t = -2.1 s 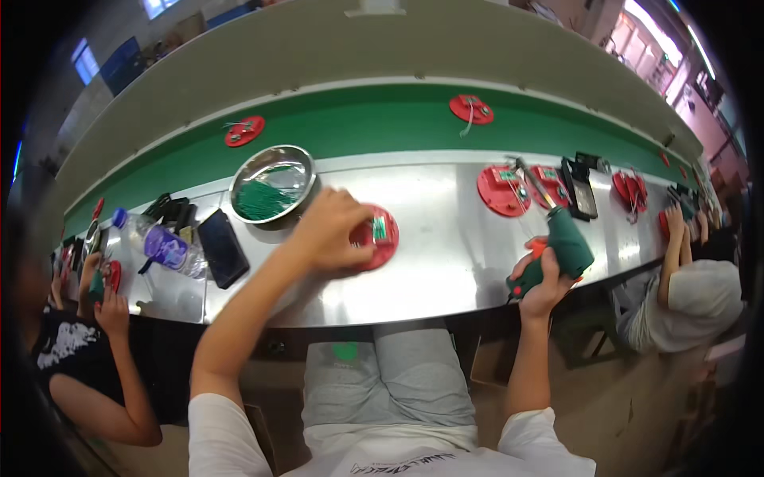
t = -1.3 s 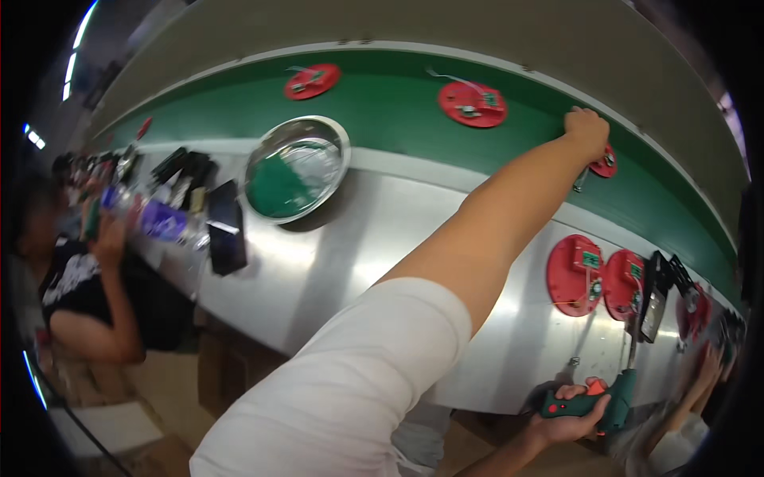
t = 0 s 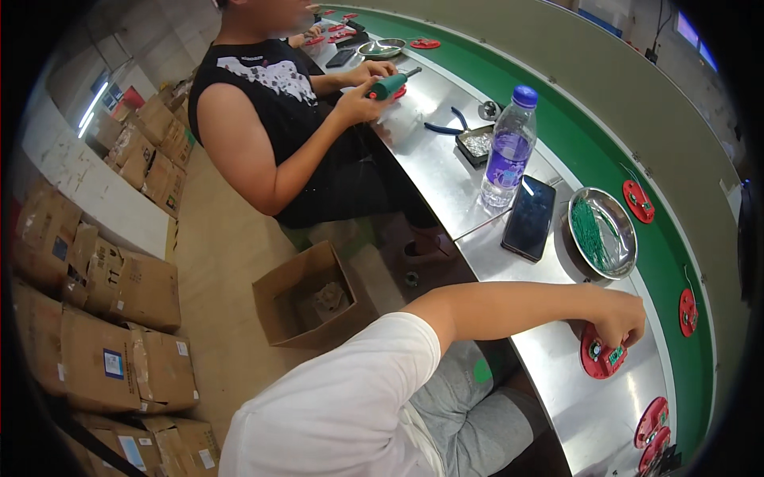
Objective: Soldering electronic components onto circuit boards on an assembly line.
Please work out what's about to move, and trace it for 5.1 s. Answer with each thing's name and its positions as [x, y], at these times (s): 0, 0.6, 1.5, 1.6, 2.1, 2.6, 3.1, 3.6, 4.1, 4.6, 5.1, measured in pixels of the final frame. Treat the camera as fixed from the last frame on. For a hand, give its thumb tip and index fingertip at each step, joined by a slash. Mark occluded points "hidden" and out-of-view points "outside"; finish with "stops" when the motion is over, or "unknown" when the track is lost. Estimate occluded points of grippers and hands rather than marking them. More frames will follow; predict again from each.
green soldering gun: hidden outside outside outside outside outside [610, 447] [615, 435] [615, 442] [612, 439] [615, 436]
short green wire: hidden hidden hidden hidden [613, 244] [630, 318] [606, 342] stops
left hand: [612, 341]/[621, 346] [607, 226]/[615, 228] [608, 252]/[613, 253] [604, 251]/[608, 253] [610, 247]/[611, 245] [630, 318]/[632, 313] [603, 343]/[604, 339] stops
right hand: outside outside outside outside outside outside [592, 444]/[606, 432] [598, 436]/[604, 424] [600, 442]/[612, 429] [595, 436]/[605, 426] [598, 437]/[607, 424]

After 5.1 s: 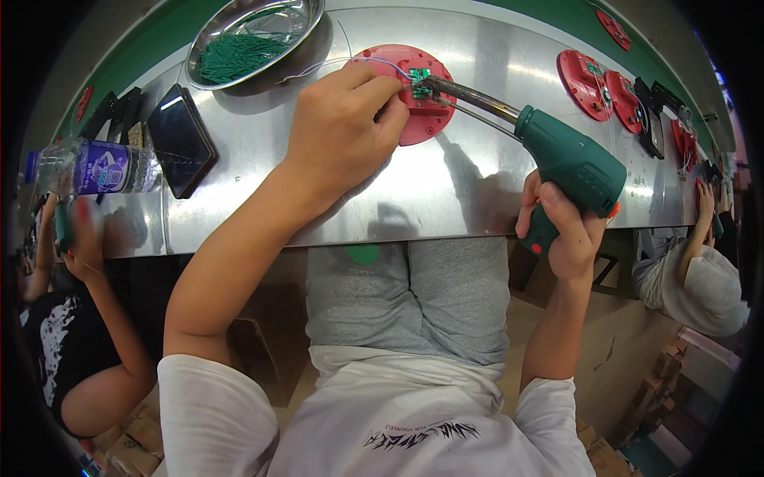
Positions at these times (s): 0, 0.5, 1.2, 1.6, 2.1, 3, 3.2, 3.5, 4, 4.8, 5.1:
green soldering gun: [569, 163] [624, 163] [660, 189] [668, 196] [660, 210] [652, 176] [652, 178] [652, 182] [653, 189] [629, 198] [563, 195]
red disc with circuit board: [401, 94] [401, 94] [415, 91] [449, 17] outside stops
red disc with circuit board: outside outside outside outside outside [381, 106] stops
short green wire: hidden hidden hidden hidden hidden hidden hidden hidden outside [327, 41] [385, 90]
left hand: [395, 96]/[401, 87] [398, 100]/[398, 94] [407, 118]/[419, 51] [430, 19]/outside [561, 5]/outside [245, 38]/[243, 39] [286, 35]/[283, 29] [265, 24]/[264, 21] outside [321, 53]/[329, 37] [376, 95]/[375, 85]
right hand: [545, 189]/[537, 159] [615, 171]/[588, 154] [647, 188]/[639, 166] [656, 195]/[645, 178] [654, 209]/[641, 193] [650, 182]/[639, 172] [659, 192]/[648, 183] [661, 177]/[644, 171] [660, 189]/[648, 183] [611, 207]/[603, 172] [536, 222]/[537, 187]

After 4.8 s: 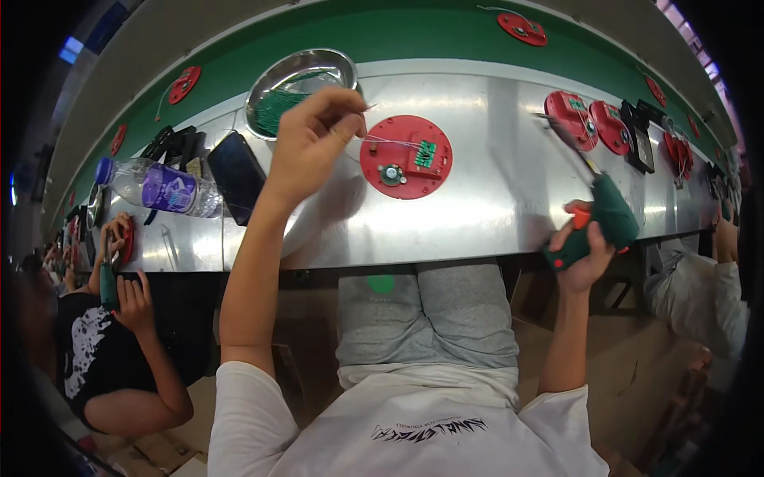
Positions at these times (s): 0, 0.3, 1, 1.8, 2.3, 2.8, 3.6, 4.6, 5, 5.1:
green soldering gun: [610, 212] [546, 217] [535, 210] [589, 189] [581, 183] [587, 185] [543, 238] [538, 218] [546, 212] [561, 216]
short green wire: [363, 111] [406, 148] [408, 156] hidden hidden hidden [402, 167] stops
left hand: [359, 120]/[364, 107] [399, 152]/[398, 143] [403, 157]/[403, 151] [429, 165]/[419, 162] [423, 157]/[414, 155] [422, 158]/[414, 158] [392, 171]/[391, 168] [384, 163]/[381, 161] stops
right hand: [594, 223]/[586, 195] [526, 242]/[525, 214] [513, 236]/[508, 216] [584, 202]/[562, 190] [573, 189]/[547, 180] [576, 189]/[553, 183] [517, 253]/[517, 233] [515, 240]/[512, 224] [527, 237]/[521, 215] [536, 238]/[532, 210]

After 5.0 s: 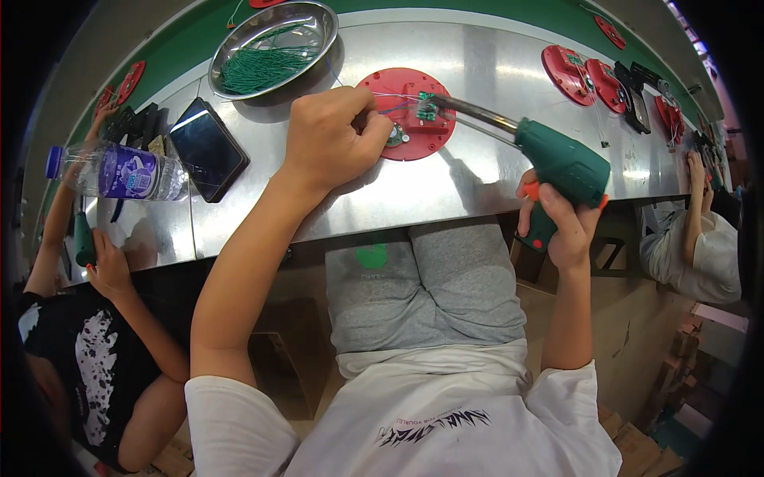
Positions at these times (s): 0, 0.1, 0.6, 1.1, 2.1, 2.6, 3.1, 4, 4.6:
green soldering gun: [562, 162] [578, 167] [586, 152] [596, 145] [642, 156] [645, 178] [640, 168] [644, 160] [638, 155]
red disc with circuit board: [267, 2] [267, 2] [267, 2] [267, 2] [267, 2] [367, 1] [420, 11] [428, 80] [418, 84]
left hand: [374, 113]/[369, 112] [374, 112]/[370, 112] [374, 114]/[366, 120] [369, 114]/[365, 114] [383, 98]/[373, 55] outside outside [422, 62]/[410, 59] [265, 41]/[264, 36]
right hand: [543, 190]/[534, 166] [554, 191]/[546, 161] [568, 170]/[558, 139] [589, 158]/[561, 143] [636, 161]/[614, 144] [635, 177]/[617, 160] [629, 166]/[614, 153] [634, 158]/[616, 148] [631, 155]/[612, 145]

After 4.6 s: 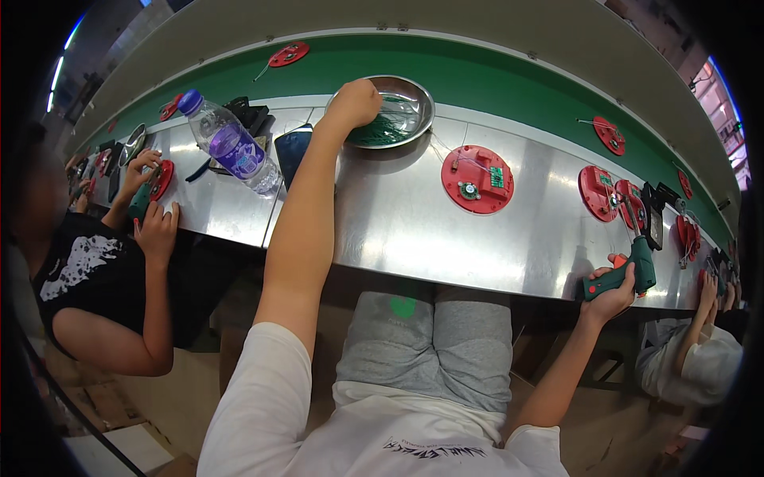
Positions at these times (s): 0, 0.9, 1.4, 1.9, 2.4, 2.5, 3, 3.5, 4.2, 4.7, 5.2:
green soldering gun: [640, 266] [619, 264] [577, 245] [577, 237] [577, 232] [578, 231] [585, 238] [579, 241] [578, 241] [576, 236] [597, 242]
short green wire: hidden [439, 108] [477, 173] [477, 174] [477, 173] [477, 173] [477, 175] [483, 176] stops
left hand: [372, 101]/[371, 96] [430, 110]/[439, 109] [472, 176]/[468, 171] [474, 176]/[470, 171] [475, 176]/[471, 171] [475, 176]/[471, 171] [473, 177]/[470, 172] [478, 183]/[486, 166] [478, 182]/[482, 176] stops
right hand: [634, 265]/[619, 256] [606, 273]/[602, 249] [559, 258]/[557, 241] [560, 253]/[557, 235] [559, 248]/[555, 232] [564, 244]/[559, 228] [569, 251]/[566, 231] [560, 254]/[559, 239] [559, 255]/[557, 244] [559, 252]/[556, 238] [583, 254]/[580, 227]

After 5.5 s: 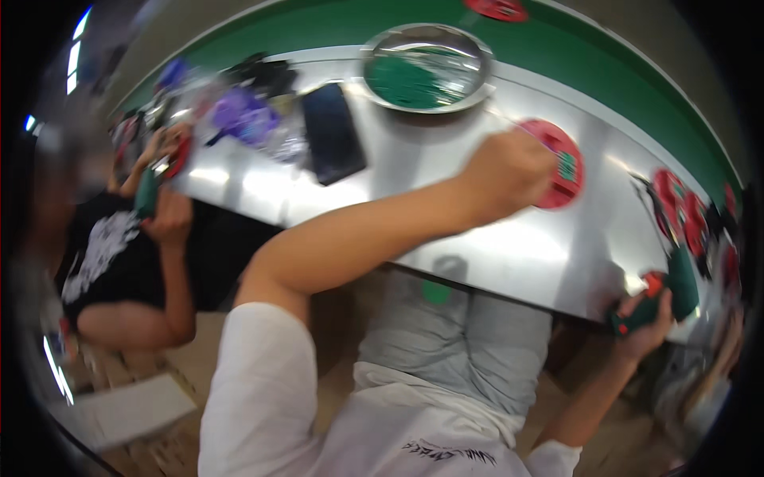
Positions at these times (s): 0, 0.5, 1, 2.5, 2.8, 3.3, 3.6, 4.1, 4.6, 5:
green soldering gun: [678, 284] [686, 289] [687, 320] [689, 301] [693, 300] stops
red disc with circuit board: [544, 163] [544, 163] [568, 169] hidden hidden hidden hidden hidden hidden hidden
red disc with circuit board: [497, 8] [497, 8] [497, 8] [531, 163] stops
short green wire: hidden hidden hidden hidden hidden hidden hidden [430, 34] [431, 28] [449, 59]
left hand: [543, 178]/[549, 167] [543, 172]/[548, 162] [573, 186]/[597, 154] [535, 130]/[524, 125] [477, 48]/[487, 35] [423, 76]/[429, 68] [430, 60]/[428, 58] [431, 35]/[430, 34] [432, 31]/[433, 25] [443, 61]/[449, 57]
right hand: [671, 292]/[655, 272] [676, 291]/[664, 276] [679, 322]/[670, 300] [685, 296]/[669, 281] [688, 301]/[674, 288] [687, 298]/[674, 286] stops

